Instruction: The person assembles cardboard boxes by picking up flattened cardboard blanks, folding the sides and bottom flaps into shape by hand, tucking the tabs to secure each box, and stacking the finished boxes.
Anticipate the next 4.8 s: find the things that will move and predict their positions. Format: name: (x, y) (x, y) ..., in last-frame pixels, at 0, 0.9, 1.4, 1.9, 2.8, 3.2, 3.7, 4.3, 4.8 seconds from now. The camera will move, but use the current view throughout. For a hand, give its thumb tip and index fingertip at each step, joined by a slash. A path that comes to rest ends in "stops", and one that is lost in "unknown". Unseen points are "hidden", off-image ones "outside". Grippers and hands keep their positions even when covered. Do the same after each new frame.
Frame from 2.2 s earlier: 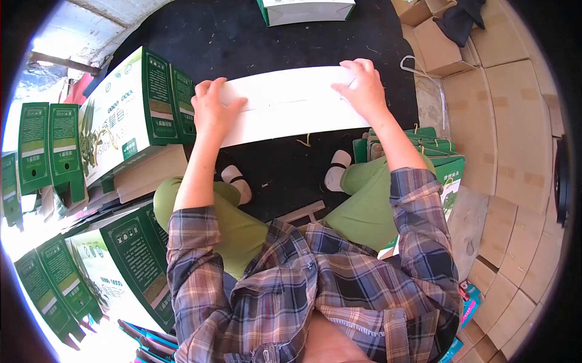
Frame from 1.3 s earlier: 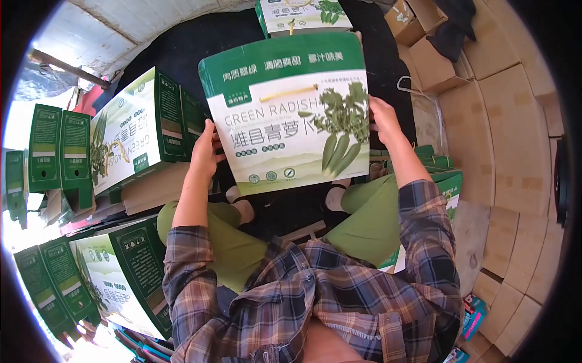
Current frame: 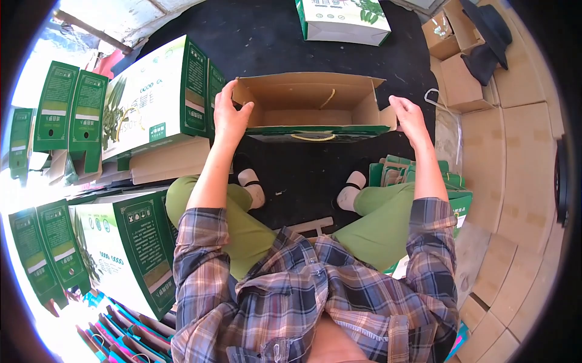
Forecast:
green and white radish gift box: (311, 107) (315, 107) (315, 107) (313, 110) (313, 112) (313, 112) (314, 112) (311, 109) (321, 122)
left hand: (250, 104)/(236, 82) (241, 110)/(252, 80) (239, 108)/(249, 79) (265, 120)/(262, 82) (265, 122)/(267, 103) (270, 136)/(279, 104) (272, 137)/(280, 106) (285, 136)/(290, 107) (307, 140)/(297, 112)
right hand: (392, 98)/(389, 101) (378, 101)/(384, 96) (387, 130)/(390, 94) (374, 118)/(375, 96) (363, 138)/(360, 107) (363, 135)/(357, 104) (363, 139)/(355, 109) (362, 138)/(356, 106) (387, 109)/(389, 93)

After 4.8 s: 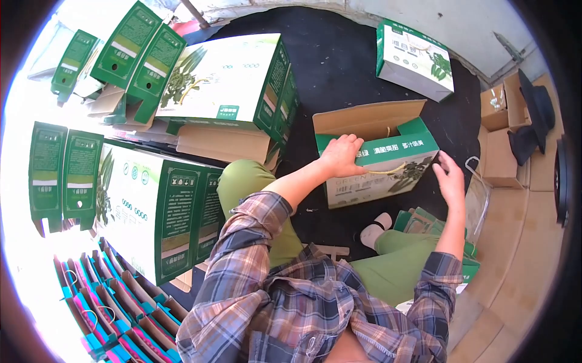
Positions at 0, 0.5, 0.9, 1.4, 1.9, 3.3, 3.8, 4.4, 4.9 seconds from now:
green and white radish gift box: (377, 159) (392, 78) (251, 35) (203, 59) (207, 57) (218, 54) stops
green and white radish gift box: (459, 277) (459, 277) (459, 277) (459, 277) (459, 277) (459, 277) (429, 293) (432, 294) (435, 301)
left hand: (362, 171)/(360, 143) (363, 112)/(338, 84) (228, 57)/(230, 51) (185, 86)/(192, 79) (182, 86)/(190, 79) (362, 144)/(372, 128) (364, 149)/(375, 134) (365, 150)/(376, 136) (360, 150)/(372, 136)
right hand: (436, 165)/(441, 152) (473, 159)/(475, 152) (466, 156)/(467, 150) (454, 159)/(455, 152) (451, 162)/(452, 154) (411, 286)/(407, 286) (379, 297)/(376, 290) (385, 302)/(380, 298) (396, 324)/(395, 322)

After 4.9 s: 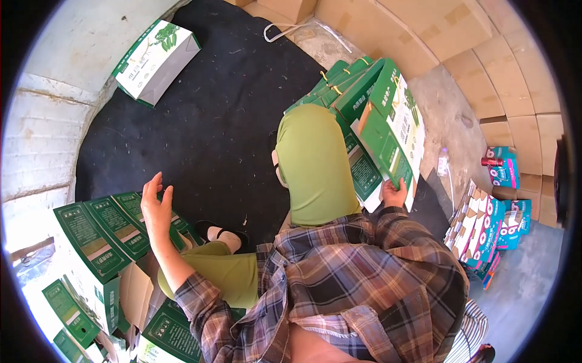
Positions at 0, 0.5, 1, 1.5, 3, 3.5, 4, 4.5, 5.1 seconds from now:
green and white radish gift box: (393, 132) (408, 94) (271, 47) (145, 107) (153, 159) (160, 163) (167, 167) (168, 165) (161, 163)
left hand: (168, 189)/(159, 173) (166, 192)/(156, 177) (144, 195)/(132, 184) (109, 205)/(104, 203) (121, 209)/(110, 207) (133, 205)/(116, 197) (154, 197)/(126, 179) (160, 192)/(124, 179) (167, 187)/(134, 164)
right hand: (402, 177)/(400, 177) (441, 127)/(434, 122) (331, 63)/(324, 52) (213, 57)/(207, 51) (222, 55)/(224, 39) (205, 69)/(202, 56) (208, 70)/(200, 56) (207, 82)/(197, 62) (215, 102)/(193, 89)

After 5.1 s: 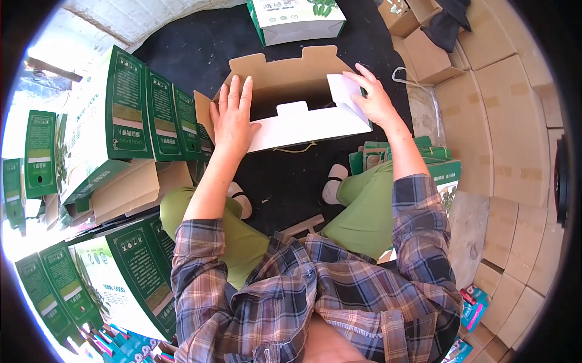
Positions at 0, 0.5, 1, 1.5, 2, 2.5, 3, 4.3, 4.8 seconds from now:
green and white radish gift box: (291, 104) (287, 103) (290, 105) (290, 117) (292, 118) (290, 118) (294, 142) (287, 117) (287, 125)
left hand: (253, 123)/(249, 79) (216, 99)/(186, 79) (247, 115)/(231, 93) (244, 106)/(228, 94) (253, 125)/(237, 92) (253, 124)/(237, 96) (217, 116)/(226, 124) (215, 120)/(216, 122) (240, 143)/(230, 120)
right hand: (352, 97)/(345, 72) (352, 98)/(341, 69) (349, 97)/(345, 65) (349, 99)/(339, 79) (334, 114)/(336, 78) (332, 110)/(337, 79) (357, 95)/(352, 109) (356, 117)/(352, 115) (352, 111)/(349, 104)

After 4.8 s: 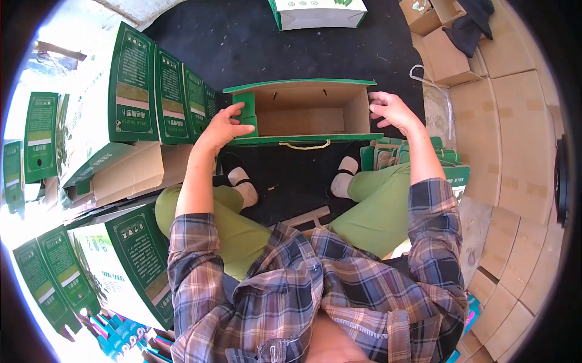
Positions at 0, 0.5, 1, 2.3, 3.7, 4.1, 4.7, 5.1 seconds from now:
green and white radish gift box: (303, 113) (302, 113) (301, 116) (301, 113) (305, 120) (310, 70) (79, 187) (73, 273)
left hand: (252, 128)/(243, 104) (258, 143)/(251, 112) (252, 120)/(247, 104) (264, 146)/(267, 108) (293, 142)/(276, 118) (298, 134)/(256, 103) (85, 339)/(73, 312) (109, 357)/(100, 343)
right hand: (371, 105)/(368, 97) (362, 102)/(360, 98) (350, 137)/(347, 101) (346, 139)/(336, 108) (365, 96)/(365, 71) (435, 67)/(436, 58) (393, 62)/(390, 51) (379, 65)/(374, 54)

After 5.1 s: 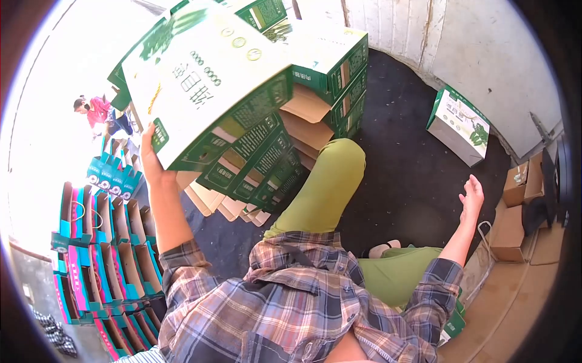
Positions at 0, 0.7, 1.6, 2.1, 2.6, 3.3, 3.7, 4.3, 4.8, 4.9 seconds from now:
green and white radish gift box: (207, 82) (197, 107) (218, 101) stops
flat green and white box blank: (452, 324) (452, 324) (452, 324) (452, 324) (452, 324) (404, 324) (403, 323) (401, 333) (404, 336) (404, 337)
left hand: (151, 126)/(159, 115) (147, 130)/(157, 125) (290, 208)/(288, 200) (283, 203)/(280, 198) (315, 149)/(319, 146) (380, 185)/(387, 186) (379, 185)/(384, 185) (375, 177)/(381, 176) (368, 174)/(372, 172) (366, 171)/(370, 169)
right hand: (469, 181)/(471, 175) (460, 180)/(463, 173) (458, 186)/(461, 180) (482, 228)/(484, 223) (404, 305)/(406, 303) (367, 310)/(359, 306) (367, 311)/(365, 305) (368, 325)/(366, 318) stops

